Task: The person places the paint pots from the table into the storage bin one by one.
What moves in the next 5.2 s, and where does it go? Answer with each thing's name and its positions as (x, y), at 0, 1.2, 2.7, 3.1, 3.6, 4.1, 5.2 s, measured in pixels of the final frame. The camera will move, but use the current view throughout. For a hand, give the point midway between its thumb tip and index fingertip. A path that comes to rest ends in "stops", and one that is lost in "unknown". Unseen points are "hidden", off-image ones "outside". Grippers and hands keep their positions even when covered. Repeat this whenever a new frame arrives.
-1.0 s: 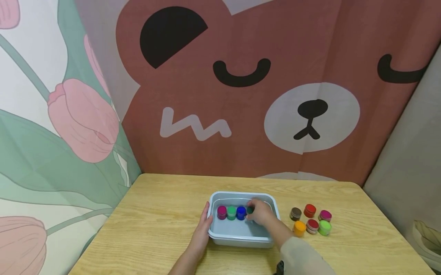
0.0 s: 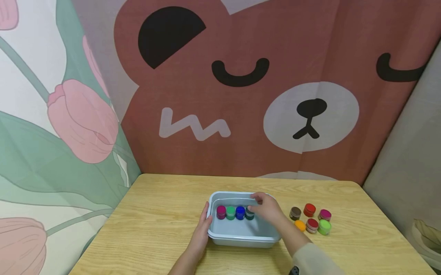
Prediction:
lime green paint pot: (325, 227) hidden (326, 226) (326, 223) (315, 211) (289, 205) (239, 208)
right hand: (252, 203) (311, 205) (327, 222) (329, 216) (317, 207) (289, 202) (237, 208)

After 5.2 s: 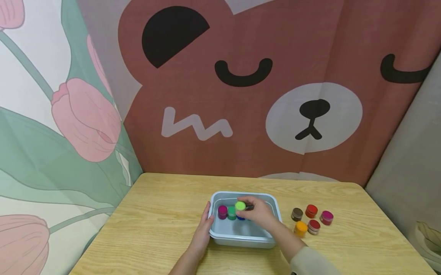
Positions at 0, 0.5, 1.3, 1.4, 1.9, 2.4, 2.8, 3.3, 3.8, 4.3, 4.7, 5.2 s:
lime green paint pot: (240, 208) (229, 213) (224, 219) stops
right hand: (239, 208) (227, 214) (221, 220) (221, 220) (219, 222) (221, 218) (230, 211) (251, 204) (278, 204) (301, 208) (312, 215) (316, 221)

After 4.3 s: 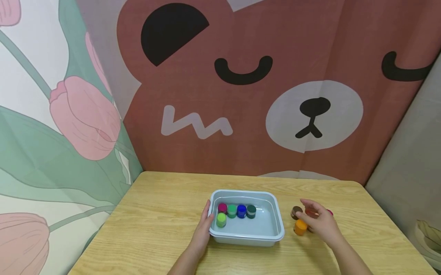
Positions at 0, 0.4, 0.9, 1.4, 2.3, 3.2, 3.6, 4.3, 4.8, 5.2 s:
dark red paint pot: (313, 225) (313, 225) (314, 224) (314, 224) (315, 216) (285, 201) (266, 200) (241, 207) (235, 213) (232, 216)
right hand: (300, 207) (312, 214) (316, 219) (314, 221) (315, 213) (285, 198) (265, 197) (239, 207) (233, 213) (231, 217)

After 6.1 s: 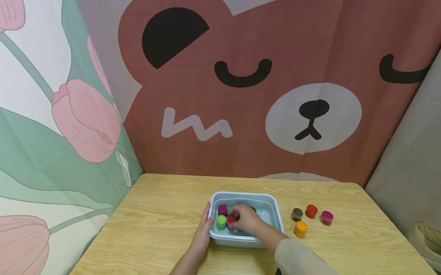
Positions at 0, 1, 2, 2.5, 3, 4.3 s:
orange paint pot: (300, 229) (300, 229) (300, 229) (300, 229) (302, 227) (297, 215)
right hand: (230, 223) (251, 208) (296, 214) (301, 222) (301, 225) (297, 212)

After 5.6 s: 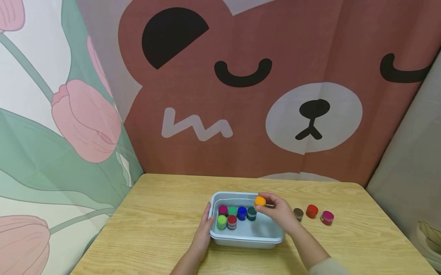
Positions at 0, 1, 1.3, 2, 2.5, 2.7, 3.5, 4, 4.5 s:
orange paint pot: (260, 203) (243, 215) (243, 218) (242, 221) stops
right hand: (258, 201) (242, 216) (241, 218) (241, 223) (241, 221) (242, 218) (263, 203) (283, 201) (296, 208)

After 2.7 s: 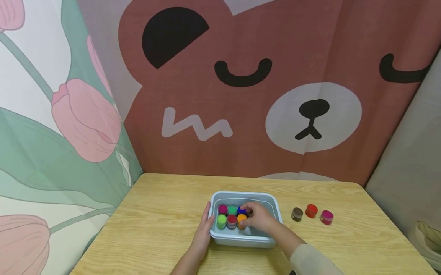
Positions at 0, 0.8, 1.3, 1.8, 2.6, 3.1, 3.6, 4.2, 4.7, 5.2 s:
brown paint pot: (297, 214) (297, 214) (297, 214) (297, 214) (298, 213) (298, 213) (295, 210) (285, 202) (269, 202) (256, 207)
right hand: (242, 218) (263, 202) (283, 201) (296, 207) (298, 210) (299, 211) (294, 207) (284, 199) (267, 199) (254, 206)

